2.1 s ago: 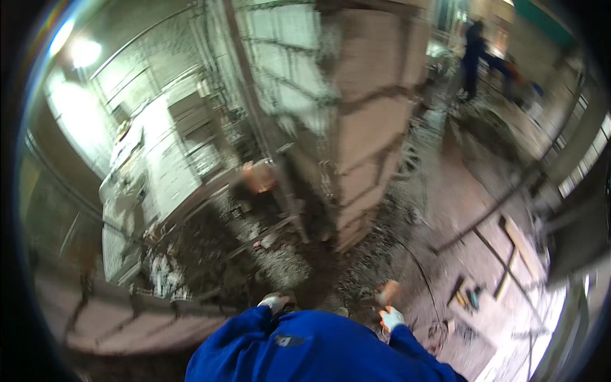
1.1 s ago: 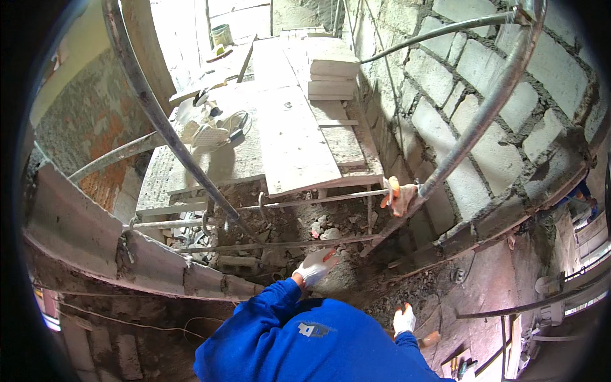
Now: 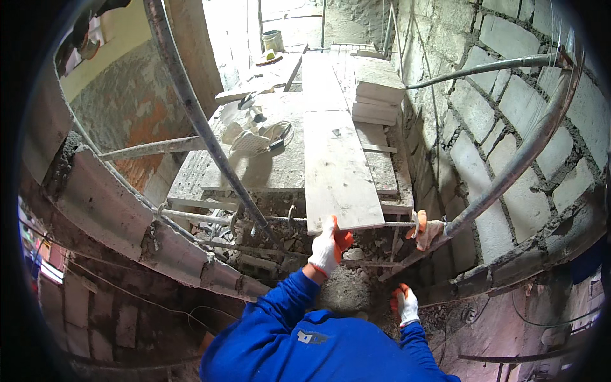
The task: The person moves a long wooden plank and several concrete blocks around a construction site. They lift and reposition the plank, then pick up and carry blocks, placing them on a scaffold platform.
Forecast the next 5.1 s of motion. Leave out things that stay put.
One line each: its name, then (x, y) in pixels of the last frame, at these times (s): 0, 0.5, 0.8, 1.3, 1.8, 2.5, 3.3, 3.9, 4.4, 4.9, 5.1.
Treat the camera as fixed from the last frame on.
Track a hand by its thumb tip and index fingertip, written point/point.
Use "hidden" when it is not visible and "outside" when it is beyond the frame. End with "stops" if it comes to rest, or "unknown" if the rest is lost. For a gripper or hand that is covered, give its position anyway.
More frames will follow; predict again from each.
long wooden plank: (334, 143) (335, 158) (336, 156) (348, 207) (370, 265) (381, 264) (355, 326) outside outside outside (350, 375)
left hand: (330, 217)/(341, 222) (349, 268)/(360, 274) (338, 291)/(345, 289) (318, 278)/(339, 280) (385, 378)/(389, 377) (311, 275)/(316, 281) (322, 285)/(328, 282) outside outside outside (335, 370)/(335, 371)
right hand: (398, 291)/(400, 284) (396, 257)/(380, 246) (390, 256)/(377, 248) (409, 318)/(396, 308) outside outside outside unknown

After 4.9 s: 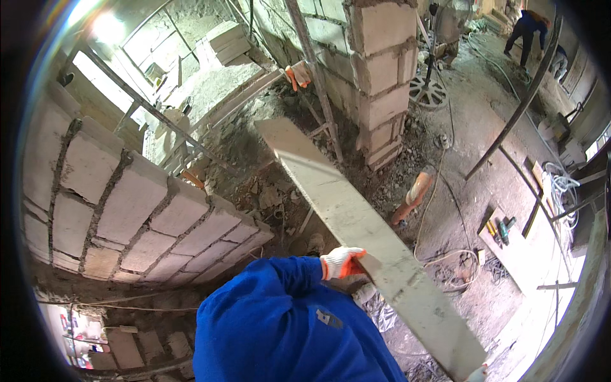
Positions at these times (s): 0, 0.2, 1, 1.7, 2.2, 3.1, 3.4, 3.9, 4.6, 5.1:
long wooden plank: (363, 234) (337, 213) (236, 130) stops
left hand: (363, 250)/(366, 254) (331, 226)/(333, 229) (278, 220)/(274, 223) (183, 117)/(167, 112) (151, 101)/(131, 110) (360, 297)/(370, 296) (358, 286)/(369, 287) (288, 273)/(301, 277) (315, 278)/(322, 276) (317, 275)/(327, 275)
right hand: (484, 367)/(481, 375) (457, 335)/(459, 341) (303, 166)/(307, 166) (289, 142)/(290, 143) (226, 110)/(220, 107) (218, 131)/(220, 127) (228, 130)/(229, 128) (230, 130)/(234, 128) (233, 132)/(236, 129) (228, 132)/(233, 128)

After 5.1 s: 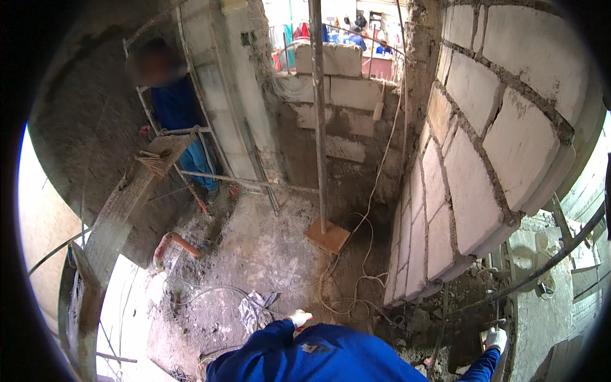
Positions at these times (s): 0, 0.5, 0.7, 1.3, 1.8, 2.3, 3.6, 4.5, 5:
white extension cord: (369, 202) (369, 202) (369, 202) (369, 202) (369, 202) (369, 202) (365, 138) (366, 116) (370, 109)
left hand: (312, 315)/(307, 320) (313, 316)/(309, 321) (314, 316)/(310, 322) (312, 318)/(307, 321) (292, 318)/(289, 323) (283, 296)/(283, 300) (350, 170)/(354, 173) (351, 134)/(357, 136) (367, 137)/(372, 136)
right hand: (491, 327)/(492, 334) (492, 328)/(492, 334) (492, 329)/(493, 334) (494, 328)/(502, 328) (408, 316)/(414, 305) (389, 119)/(399, 112) (390, 128)/(377, 129) (358, 157)/(354, 145) (397, 129)/(385, 129)

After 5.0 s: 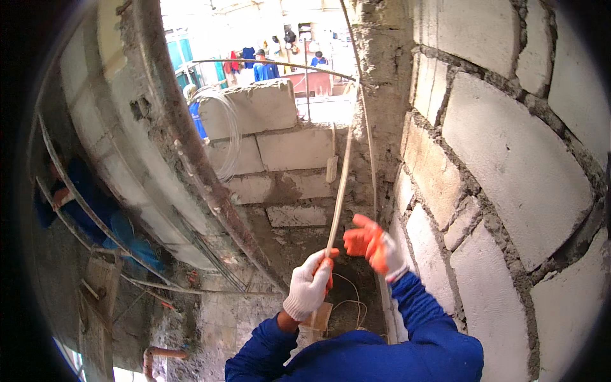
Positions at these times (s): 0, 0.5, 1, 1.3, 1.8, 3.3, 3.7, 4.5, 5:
white extension cord: (330, 244) (332, 225) (307, 261) (327, 245) (321, 267) (332, 245) (288, 316) outside hidden
left hand: (333, 269)/(339, 259) (289, 342)/(291, 339) (279, 296)/(292, 293) (316, 265)/(321, 257) (299, 321)/(298, 311) (282, 337)/(283, 322) (269, 364)/(273, 356) outside unknown
right hand: (376, 229)/(354, 220) (365, 89)/(354, 94) (323, 295)/(302, 284) (328, 311)/(314, 301) (373, 205)/(358, 201) (385, 242)/(363, 217) (307, 297)/(294, 284) outside outside

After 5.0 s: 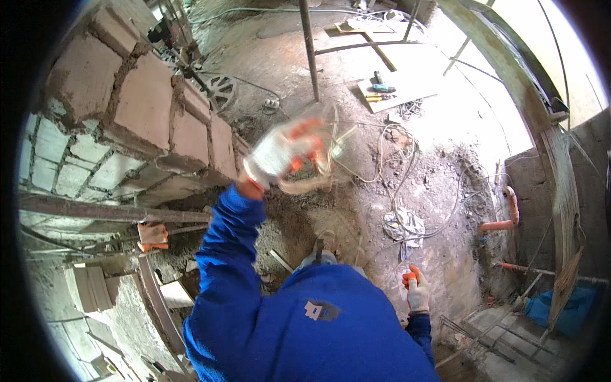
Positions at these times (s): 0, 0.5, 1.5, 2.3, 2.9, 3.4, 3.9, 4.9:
white extension cord: (320, 167) (260, 98) outside outside (270, 12) (247, 50) (275, 79) (371, 88)
left hand: (316, 144)/(320, 125) (220, 42)/(226, 32) unknown
right hand: (410, 275)/(410, 267) (406, 243)/(407, 237) (327, 189)/(360, 186) (362, 169)/(367, 165) (440, 146)/(444, 139) (446, 249)/(451, 244) (438, 243)/(427, 251) (343, 215)/(350, 209)

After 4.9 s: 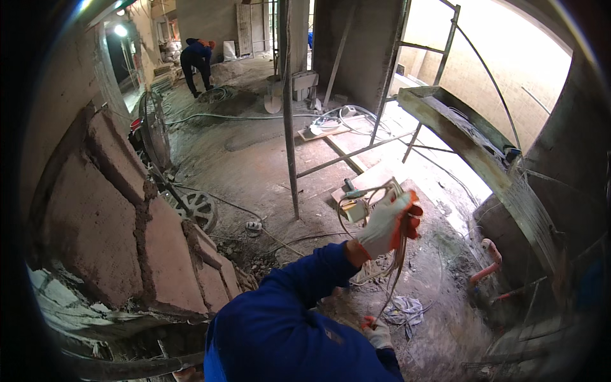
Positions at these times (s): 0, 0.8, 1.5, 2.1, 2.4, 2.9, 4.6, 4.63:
white extension cord: (377, 224) (257, 201) (387, 231) (436, 224) (375, 171) (333, 154) (400, 274) (402, 276)
left hand: (409, 191)/(413, 199) (267, 160)/(273, 165) (380, 243)/(382, 236) (439, 176)/(442, 181) (341, 96)/(352, 102) (321, 100)/(328, 102) (372, 229)/(376, 237) (377, 233)/(379, 240)
right hand: (362, 326)/(366, 319) (425, 317)/(421, 323) (396, 233)/(407, 216) (367, 359)/(373, 360) (385, 367)/(388, 367) (332, 307)/(347, 288) (363, 270)/(368, 263) (364, 273)/(371, 265)

